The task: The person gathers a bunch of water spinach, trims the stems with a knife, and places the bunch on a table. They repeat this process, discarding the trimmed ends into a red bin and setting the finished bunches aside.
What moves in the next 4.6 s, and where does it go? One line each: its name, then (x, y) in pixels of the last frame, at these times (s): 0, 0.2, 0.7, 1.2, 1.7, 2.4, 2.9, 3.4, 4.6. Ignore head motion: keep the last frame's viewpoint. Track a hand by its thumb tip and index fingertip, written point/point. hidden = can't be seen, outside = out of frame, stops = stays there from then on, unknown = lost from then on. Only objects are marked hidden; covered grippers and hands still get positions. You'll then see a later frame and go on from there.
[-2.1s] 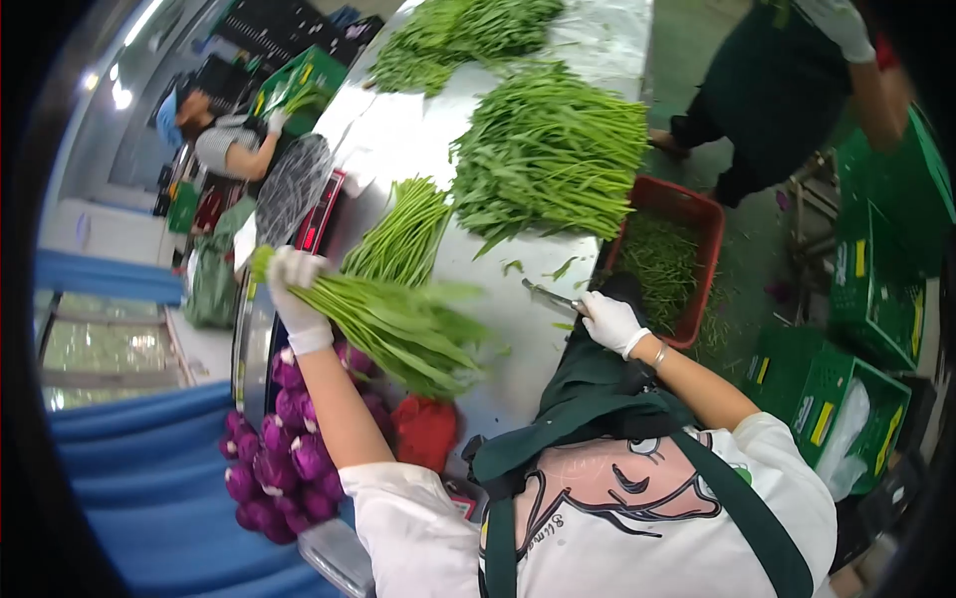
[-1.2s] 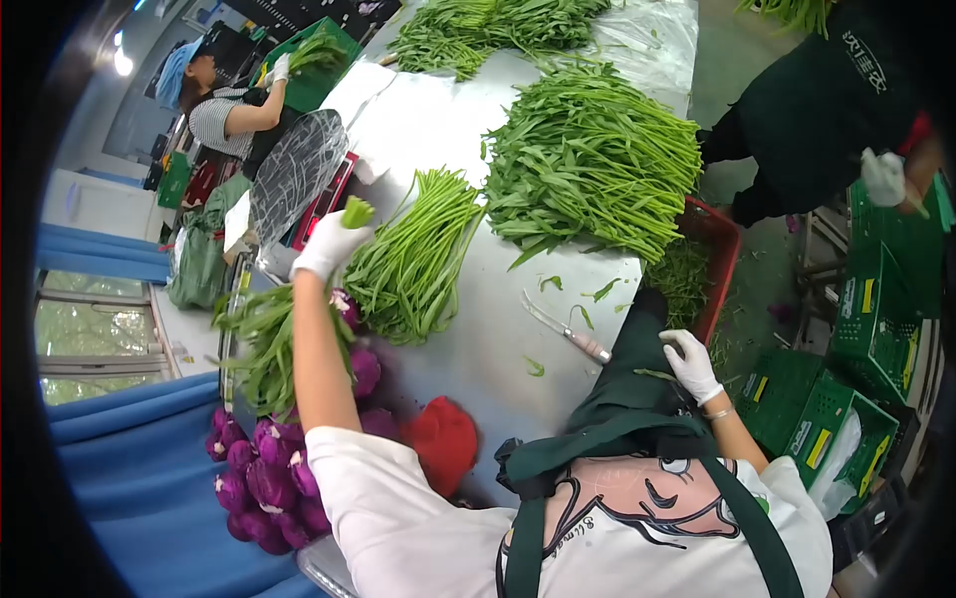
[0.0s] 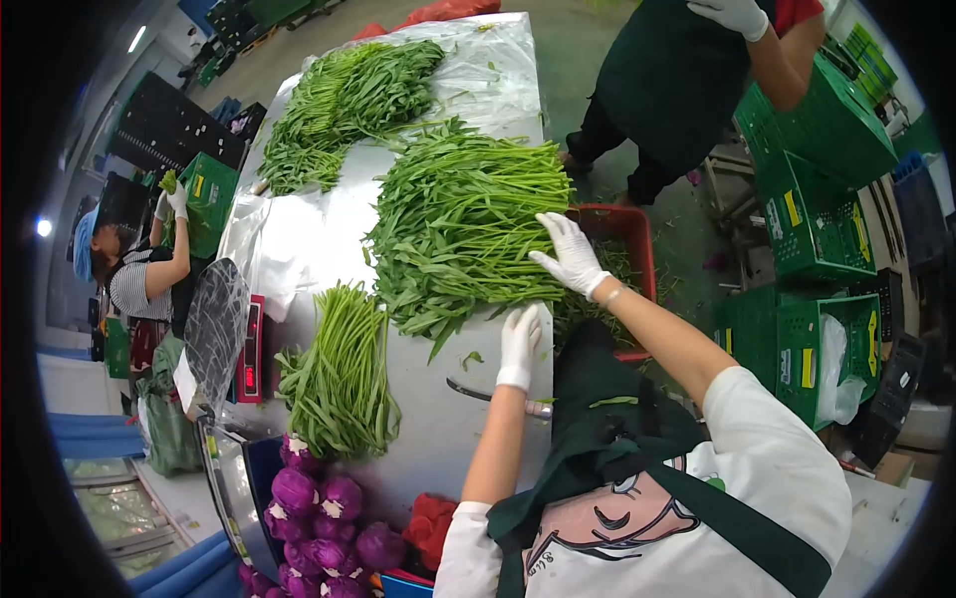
bunch of water spinach: hidden (464, 286) (470, 287) (461, 292) (446, 307) (491, 255) (665, 274) (687, 300) (691, 337)
left hand: (529, 307)/(529, 306) (520, 281)/(518, 281) (512, 273)/(513, 272) (497, 290)/(503, 284) (470, 308)/(477, 302) (576, 322)/(560, 291) (681, 370)/(663, 321) (586, 391)/(586, 379) (601, 378)/(598, 364)
right hand: (535, 253)/(543, 217) (531, 292)/(532, 250) (535, 324)/(526, 287) (517, 298)/(520, 296) (500, 258)/(491, 254) (583, 356)/(565, 287) (670, 393)/(670, 352) (675, 358)/(675, 360) (682, 355)/(682, 358)

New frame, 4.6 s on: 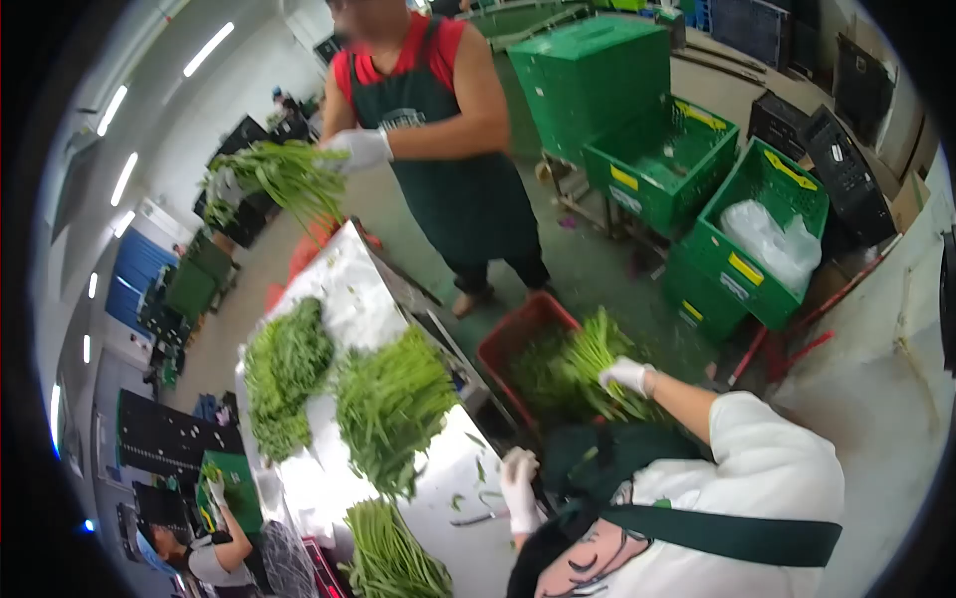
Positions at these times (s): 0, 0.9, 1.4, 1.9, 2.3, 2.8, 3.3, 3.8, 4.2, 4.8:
bunch of water spinach: (600, 366) (456, 495) (441, 546) (470, 460) (488, 444) (489, 447) (503, 434) (524, 425) (513, 426) (499, 438)
curved knife: (485, 519) (486, 512) (486, 508) (518, 394) (539, 390) (541, 389) (539, 374) (528, 350) (518, 353) (544, 337)
left hand: (524, 458)/(521, 450) (476, 489)/(443, 446) (442, 525)/(419, 500) (478, 420)/(458, 410) (503, 399)/(482, 393) (505, 400)/(482, 391) (508, 385)/(493, 379) (521, 377)/(514, 365) (498, 383)/(498, 367) (476, 407)/(474, 388)
right hand: (601, 386)/(607, 386) (427, 458)/(484, 505) (509, 501)/(508, 492) (539, 412)/(539, 396) (557, 408)/(560, 391) (560, 408)/(564, 393) (549, 394)/(560, 385) (540, 371)/(549, 360) (539, 379)/(543, 363) (557, 361)/(562, 352)

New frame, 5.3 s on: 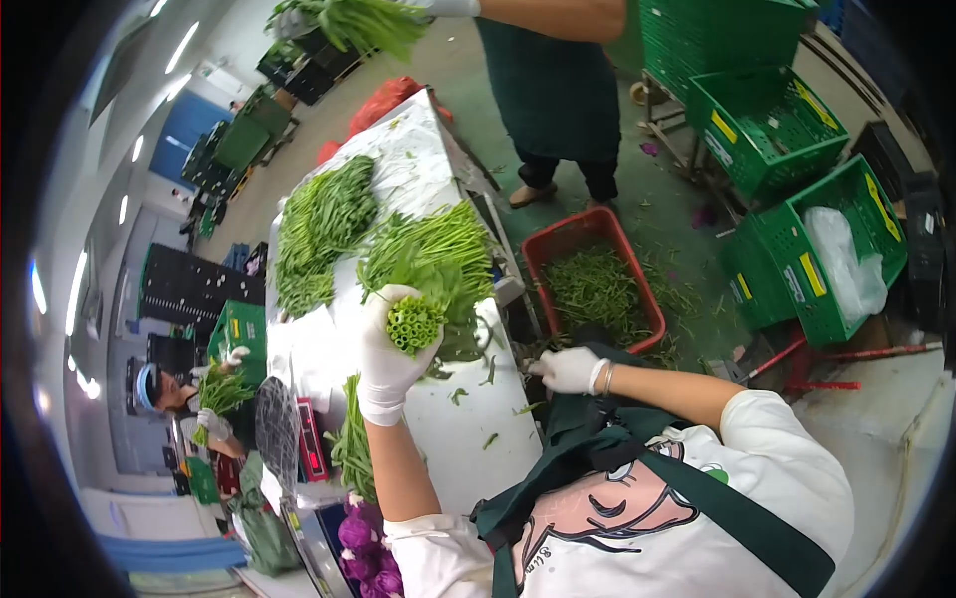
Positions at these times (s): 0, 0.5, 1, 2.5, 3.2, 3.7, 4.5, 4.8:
bunch of water spinach: (426, 303) (453, 316) (503, 325) (506, 320) (519, 326) (524, 300) (510, 316) (526, 307)
curved knife: (527, 368) (484, 453) stops
left hand: (434, 328)/(417, 303) (505, 358)/(501, 347) (437, 321)/(431, 311) (441, 274)/(423, 256) (448, 233)/(452, 231) (428, 335)/(475, 271) (559, 325)/(559, 291) (573, 333)/(574, 297)
right hand: (543, 377)/(544, 368) (515, 357)/(504, 396) (590, 394)/(572, 400) (591, 314)/(593, 305) (570, 329)/(526, 317) (557, 357)/(530, 311) (565, 358)/(559, 260) (594, 329)/(584, 273)

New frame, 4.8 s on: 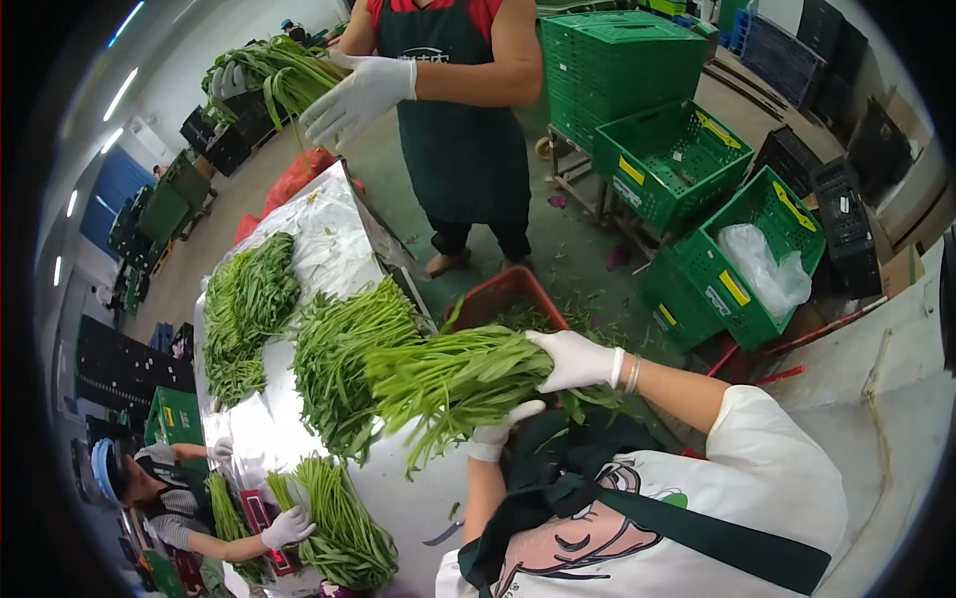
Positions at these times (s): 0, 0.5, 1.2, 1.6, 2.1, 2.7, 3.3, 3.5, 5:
bunch of water spinach: (471, 377) (500, 327) (551, 356) (539, 324) (566, 288) (552, 318) (557, 324) (552, 314) (545, 306)
left hand: (520, 394)/(513, 359) (485, 419)/(514, 413) (470, 389)/(494, 360) (544, 375)/(530, 354) (515, 408)/(515, 413) (526, 347)/(533, 340) (510, 359)/(527, 368) (494, 373)/(509, 386) (469, 349)/(481, 342)
right hand: (540, 386)/(521, 335) (556, 329)/(542, 290) (603, 344)/(579, 315) (577, 315)/(559, 293) (606, 251)/(577, 234) (613, 284)/(575, 260) (616, 283)/(580, 269) (619, 267)/(584, 252) (602, 255)/(566, 234)

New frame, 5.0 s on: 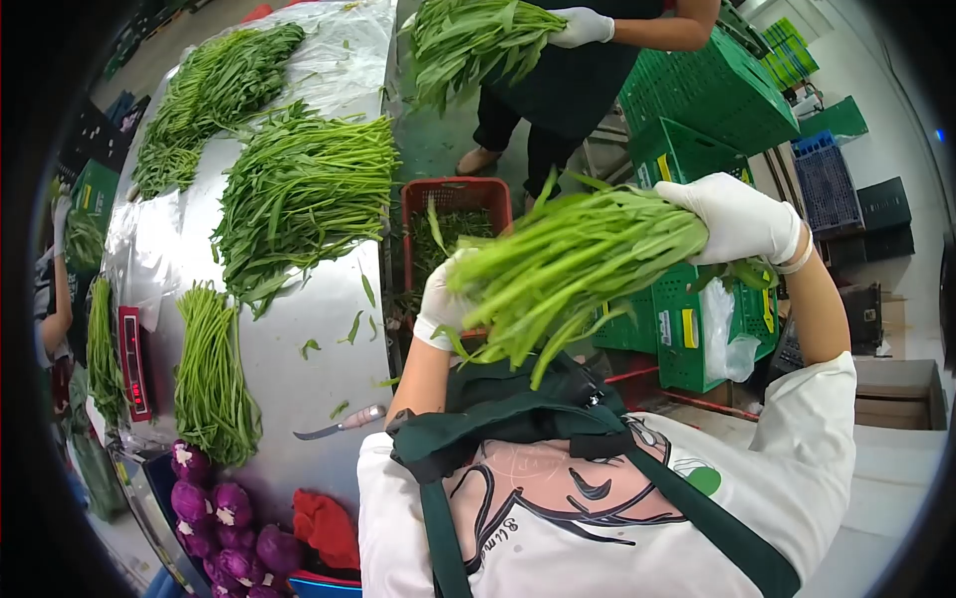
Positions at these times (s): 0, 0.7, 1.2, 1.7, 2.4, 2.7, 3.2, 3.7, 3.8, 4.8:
bunch of water spinach: (595, 257) (622, 257) (658, 236) (613, 242) (617, 250) (649, 241) (643, 257) (586, 218) (582, 213) (558, 200)
left hand: (457, 247)/(476, 246) (493, 216)/(561, 201) (469, 261)/(466, 283) (513, 281)/(529, 261) (510, 255)/(531, 246) (457, 244)/(462, 252) (504, 243)/(502, 265) (506, 233)/(545, 231) (507, 226)/(549, 221) (517, 239)/(530, 232)
right hand: (684, 250)/(667, 207) (711, 251)/(692, 207) (746, 247)/(727, 198) (713, 242)/(692, 192) (705, 248)/(697, 211) (724, 243)/(716, 205) (715, 251)/(706, 216) (685, 219)/(664, 170) (682, 212)/(649, 161) (630, 206)/(616, 167)

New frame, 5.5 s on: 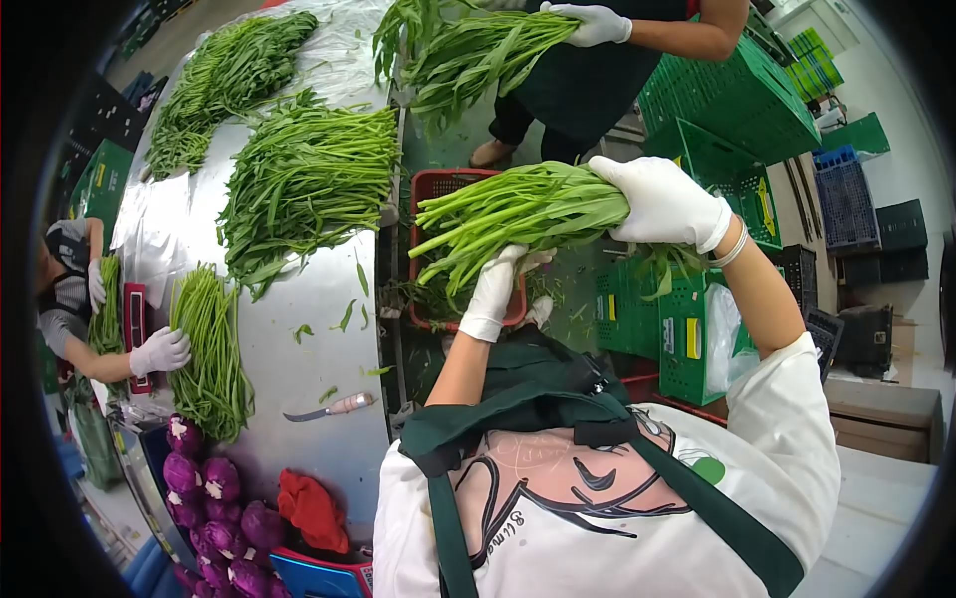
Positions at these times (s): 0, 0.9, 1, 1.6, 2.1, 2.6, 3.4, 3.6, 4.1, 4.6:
bunch of water spinach: (533, 212) (564, 214) (559, 208) (561, 218) (560, 203) (548, 203) (510, 211) (516, 215) (491, 203) (539, 230)
left hand: (522, 241)/(535, 227) (451, 271)/(464, 266) (490, 279)/(491, 306) (503, 280)/(501, 259) (559, 254)/(574, 259) (561, 242)/(559, 261) (551, 220)/(545, 188) (521, 216)/(507, 186) (525, 220)/(507, 184) (471, 250)/(484, 229)
right hand: (615, 223)/(602, 181) (654, 230)/(635, 179) (648, 224)/(630, 175) (653, 234)/(628, 181) (651, 224)/(628, 178) (646, 232)/(618, 180) (619, 232)/(578, 175) (618, 231)/(587, 184) (607, 215)/(564, 170) (637, 232)/(602, 191)

